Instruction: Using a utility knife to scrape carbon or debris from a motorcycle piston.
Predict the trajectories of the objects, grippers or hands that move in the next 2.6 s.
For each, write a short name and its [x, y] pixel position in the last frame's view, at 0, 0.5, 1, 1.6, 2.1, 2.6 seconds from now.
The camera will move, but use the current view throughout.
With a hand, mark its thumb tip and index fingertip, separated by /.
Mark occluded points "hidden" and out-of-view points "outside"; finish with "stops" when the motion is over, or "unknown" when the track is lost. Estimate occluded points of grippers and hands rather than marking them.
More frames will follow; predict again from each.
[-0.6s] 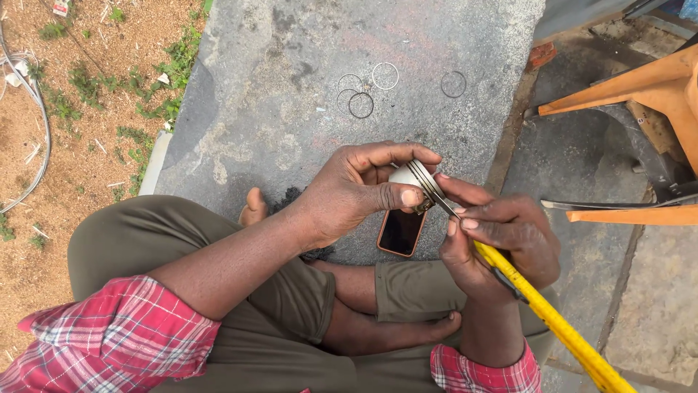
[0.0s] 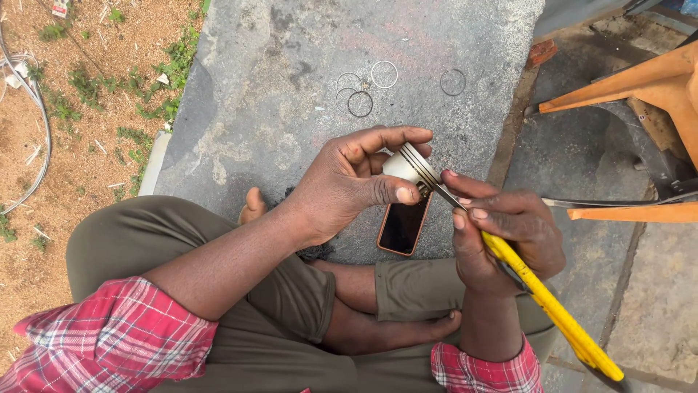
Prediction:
silver motorcycle piston: [410, 170] [423, 182] [414, 170] [410, 158] [404, 154] [404, 156]
yellow-handled blade tool: [528, 278] [501, 293] [499, 289] [485, 284] stops
left hand: [414, 192]/[426, 136] [415, 181]/[439, 146] [418, 206]/[434, 140] [416, 194]/[425, 123] [411, 178]/[422, 125] [405, 175]/[421, 127]
right hand: [455, 206]/[475, 212] [443, 204]/[467, 215] [437, 213]/[464, 218] [435, 211]/[458, 218] [430, 208]/[455, 217] [437, 214]/[459, 223]

